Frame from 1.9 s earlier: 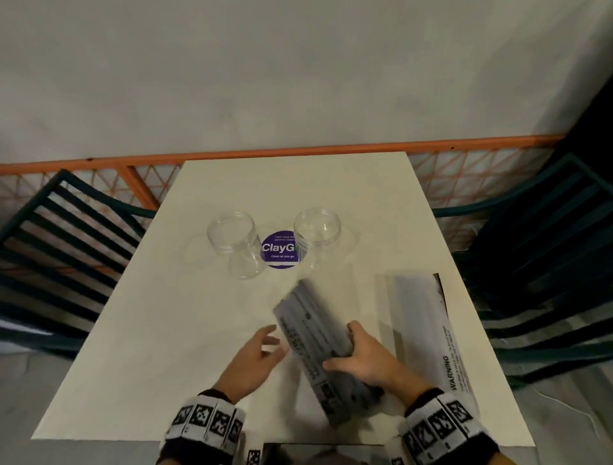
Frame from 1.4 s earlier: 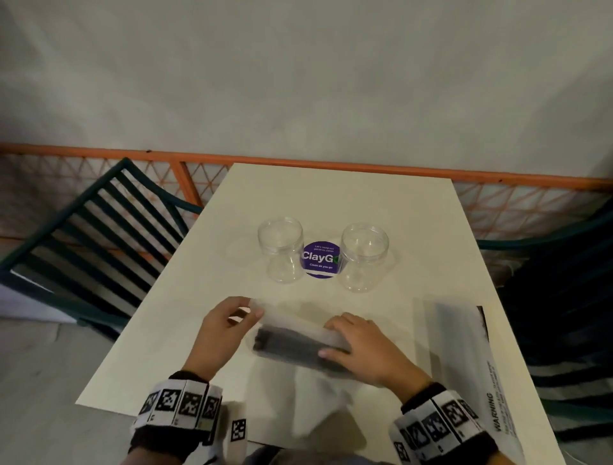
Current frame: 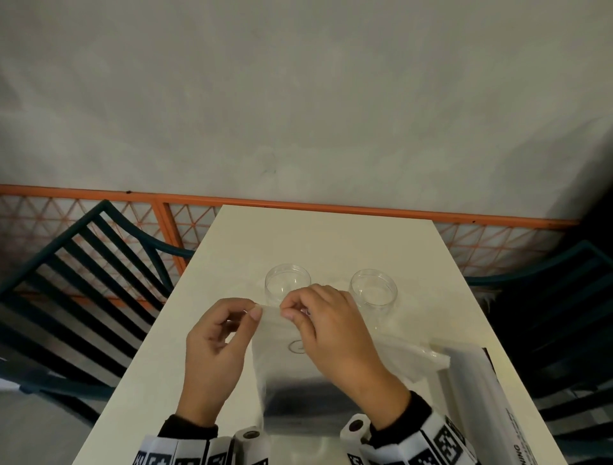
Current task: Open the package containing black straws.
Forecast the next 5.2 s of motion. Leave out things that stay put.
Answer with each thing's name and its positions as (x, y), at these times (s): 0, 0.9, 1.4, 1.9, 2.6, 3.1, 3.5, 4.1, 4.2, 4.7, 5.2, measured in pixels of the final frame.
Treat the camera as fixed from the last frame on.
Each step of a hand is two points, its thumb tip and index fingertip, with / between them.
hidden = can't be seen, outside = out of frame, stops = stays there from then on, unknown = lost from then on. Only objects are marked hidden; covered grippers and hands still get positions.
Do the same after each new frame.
frosted plastic straw bag with printed text: (302, 374) (304, 356) (327, 373) (309, 362) (313, 359) (311, 355) (317, 361) (317, 358) (316, 355) (312, 370) (317, 365)
bundle of black straws: (306, 407) (298, 388) (311, 399) (300, 405) (311, 395) (307, 388) (313, 402) (316, 378) (314, 378) (310, 401) (317, 365)
left hand: (256, 315)/(261, 315) (261, 301)/(261, 288) (313, 322)/(303, 342) (274, 333)/(279, 306) (259, 336)/(253, 315) (263, 335)/(258, 342) (264, 330)/(280, 328) (250, 341)/(238, 337) (257, 336)/(245, 343) (269, 341)/(272, 340) (267, 372)/(269, 350)
right hand: (286, 308)/(283, 314) (386, 335)/(382, 334) (381, 342)/(378, 340) (360, 332)/(369, 325) (376, 323)/(364, 313) (375, 333)/(371, 334) (362, 336)/(354, 323) (389, 331)/(394, 325) (386, 331)/(388, 335) (370, 351)/(357, 342) (385, 362)/(382, 340)

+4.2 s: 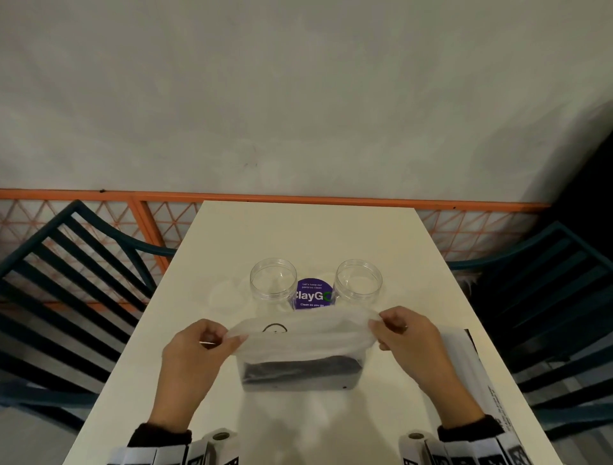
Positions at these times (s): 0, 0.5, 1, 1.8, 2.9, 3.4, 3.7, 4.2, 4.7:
frosted plastic straw bag with printed text: (304, 348) (300, 363) (305, 357) (315, 353) (304, 366) (308, 367) (301, 364) (303, 376) (309, 377)
bundle of black straws: (302, 371) (299, 394) (305, 357) (314, 375) (308, 378) (310, 375) (305, 370) (307, 374) (312, 373)
left hand: (243, 332)/(230, 341) (255, 337)/(259, 336) (254, 368)/(256, 346) (247, 349)/(252, 339) (262, 364)/(258, 359) (244, 361)/(232, 360) (238, 353)/(246, 368) (239, 358)/(250, 360) (263, 375)/(265, 379)
right hand: (372, 319)/(374, 323) (357, 340)/(343, 332) (372, 350)/(368, 328) (382, 320)/(384, 322) (367, 361)/(373, 346) (370, 347)/(367, 347) (357, 351)/(352, 353) (371, 366)/(366, 361) (360, 366)/(362, 364)

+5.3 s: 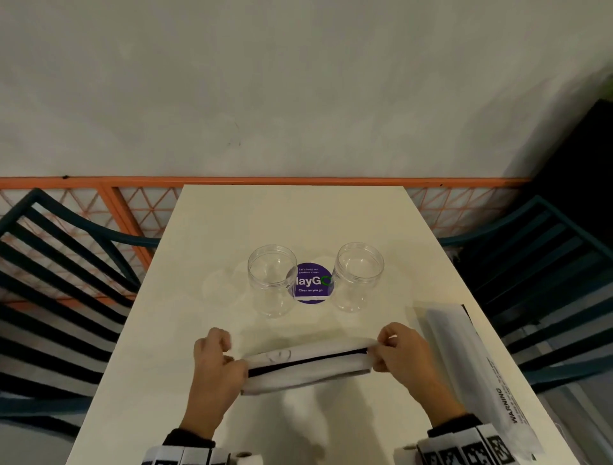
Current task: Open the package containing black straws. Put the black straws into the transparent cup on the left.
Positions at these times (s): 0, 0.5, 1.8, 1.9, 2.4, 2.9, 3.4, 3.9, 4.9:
frosted plastic straw bag with printed text: (306, 366) (302, 366) (305, 350) (314, 352) (325, 351) (314, 353) (314, 350) (315, 346) (297, 350)
bundle of black straws: (306, 361) (300, 356) (312, 340) (312, 348) (315, 351) (306, 352) (314, 348) (322, 339) (323, 325)
left hand: (237, 365)/(237, 350) (248, 349)/(264, 334) (294, 323)/(297, 298) (268, 330)/(263, 292) (270, 330)/(271, 325) (262, 319)/(270, 313) (276, 334)/(272, 315) (282, 324)/(278, 318) (266, 322)/(257, 340)
right hand: (380, 349)/(380, 346) (350, 365)/(344, 361) (303, 340)/(298, 326) (316, 333)/(309, 323) (325, 335)/(321, 315) (325, 346)/(325, 325) (327, 341)/(324, 313) (332, 322)/(337, 312) (312, 340)/(314, 301)

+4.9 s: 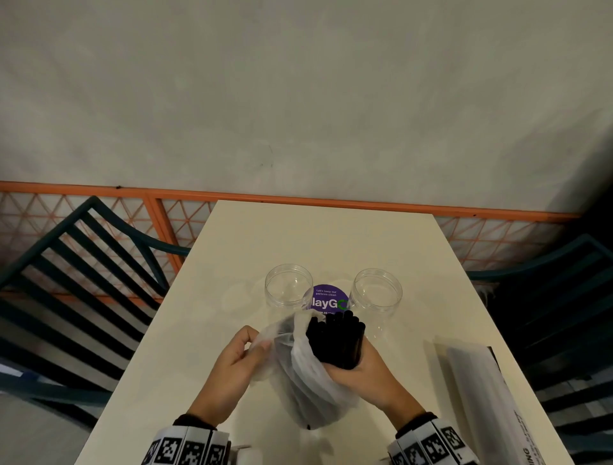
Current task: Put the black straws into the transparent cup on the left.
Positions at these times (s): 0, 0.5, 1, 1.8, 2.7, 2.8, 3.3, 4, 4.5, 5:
frosted plastic straw bag with printed text: (302, 372) (310, 380) (310, 390) (306, 391) (300, 372) (302, 376) (307, 362) (304, 352) (306, 365) (306, 385)
bundle of black straws: (330, 350) (334, 352) (330, 352) (314, 354) (307, 329) (301, 327) (303, 316) (300, 305) (288, 313) (310, 325)
left hand: (274, 340)/(263, 357) (289, 352)/(284, 355) (288, 351)/(288, 347) (287, 354)/(264, 345) (304, 369)/(279, 345) (302, 359)/(273, 347) (309, 365)/(287, 360) (300, 362)/(307, 348) (307, 364)/(314, 355) (340, 315)/(311, 261)
right hand: (317, 364)/(324, 324) (324, 383)/(322, 344) (318, 380)/(320, 332) (305, 401)/(299, 350) (311, 363)/(319, 336) (311, 363)/(321, 341) (332, 359)/(340, 349) (318, 348)/(319, 330) (313, 352)/(312, 327) (324, 365)/(316, 341)

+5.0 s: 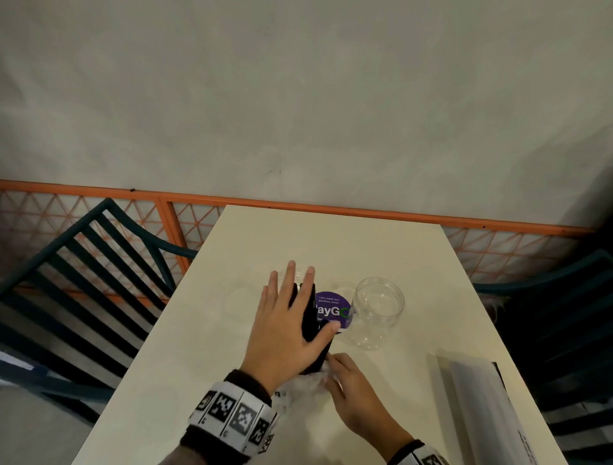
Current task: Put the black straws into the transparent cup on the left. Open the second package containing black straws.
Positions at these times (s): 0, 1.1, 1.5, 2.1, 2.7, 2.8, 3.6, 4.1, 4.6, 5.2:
frosted plastic straw bag with printed text: (303, 391) (326, 381) (353, 327) (338, 225) (333, 215) (329, 213) (298, 231) (308, 204) (263, 363) (248, 379)
bundle of black straws: (308, 331) (317, 347) (311, 308) (315, 269) (310, 272) (307, 273) (298, 285) stops
left hand: (337, 322)/(311, 268) (329, 342)/(330, 328) (284, 287)/(287, 259) (324, 306)/(278, 252) (319, 296)/(285, 263) (318, 294)/(285, 266) (289, 282)/(273, 248) (271, 261)/(239, 214) (236, 321)/(237, 320) (235, 386)/(221, 385)
right hand: (322, 372)/(315, 348) (319, 377)/(309, 361) (361, 320)/(355, 299) (343, 263)/(336, 246) (325, 267)/(314, 246) (316, 269)/(305, 249) (326, 281)/(322, 266) (353, 230)/(345, 223) (317, 372)/(325, 360) (292, 380)/(295, 374)

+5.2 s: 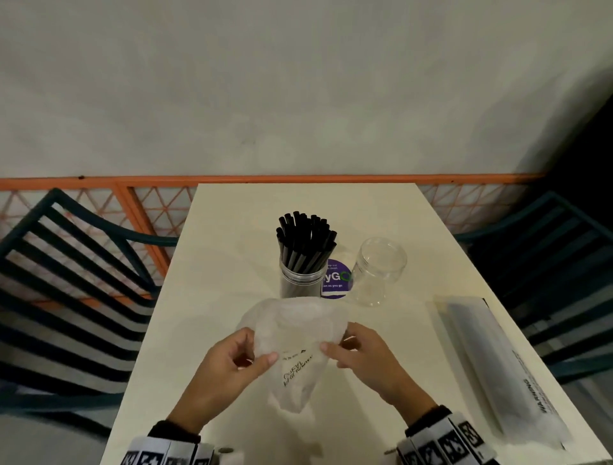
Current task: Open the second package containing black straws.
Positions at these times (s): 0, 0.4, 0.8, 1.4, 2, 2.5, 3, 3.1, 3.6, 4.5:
frosted plastic straw bag with printed text: (295, 347) (272, 332) (274, 340) (265, 372) (276, 367) (281, 373) stops
black straw package with warning label: (500, 369) (500, 369) (500, 369) (500, 369) (500, 369) (506, 365) (475, 371) (473, 366) (477, 386) (589, 349)
left hand: (276, 358)/(255, 361) (221, 351)/(228, 339) (213, 386)/(209, 380) (232, 403)/(229, 373) (268, 410)/(238, 386) (355, 376)/(362, 363) (398, 339)/(383, 315) (392, 337)/(389, 324) (363, 337)/(371, 339) (562, 291)/(546, 287)
right hand: (323, 343)/(323, 337) (327, 345)/(323, 326) (343, 355)/(346, 355) (277, 391)/(280, 391) (315, 372)/(308, 370) (491, 359)/(522, 356) (458, 401)/(438, 352) (453, 394)/(432, 345) (465, 344)/(463, 342) (527, 299)/(531, 297)

